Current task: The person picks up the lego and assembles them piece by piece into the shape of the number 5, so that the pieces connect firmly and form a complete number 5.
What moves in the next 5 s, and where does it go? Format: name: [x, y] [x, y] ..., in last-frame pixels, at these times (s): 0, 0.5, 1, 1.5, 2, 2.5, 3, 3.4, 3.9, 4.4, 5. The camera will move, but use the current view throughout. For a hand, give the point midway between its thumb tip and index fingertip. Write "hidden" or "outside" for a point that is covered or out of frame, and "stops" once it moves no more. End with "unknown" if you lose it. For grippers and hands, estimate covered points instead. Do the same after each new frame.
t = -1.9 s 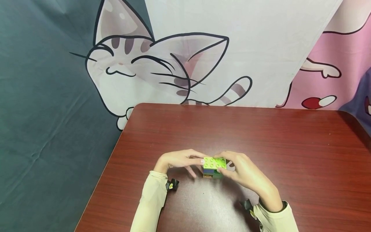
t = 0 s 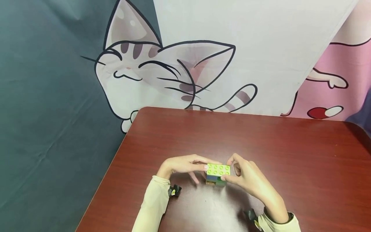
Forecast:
multicolored lego number 5 assembly: [217, 174] [218, 175] [218, 175] [218, 175] [218, 174] [218, 175] [218, 175] [217, 175] [216, 173] [216, 168] [217, 162]
left hand: [213, 167] [214, 167] [214, 168] [214, 167] [214, 167] [214, 167] [212, 166] [201, 162] [206, 172] [209, 169] [209, 162]
right hand: [225, 173] [225, 173] [225, 173] [225, 173] [226, 174] [231, 175] [230, 184] [228, 188] [228, 182] [226, 175] [224, 165]

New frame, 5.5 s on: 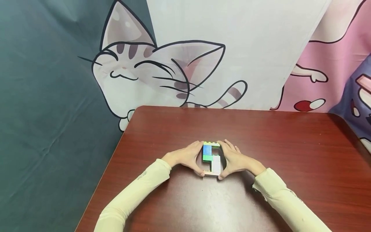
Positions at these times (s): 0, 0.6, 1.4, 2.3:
left hand: [205, 157] [206, 154] [210, 156] [204, 149]
right hand: [218, 159] [220, 160] [222, 160] [226, 157]

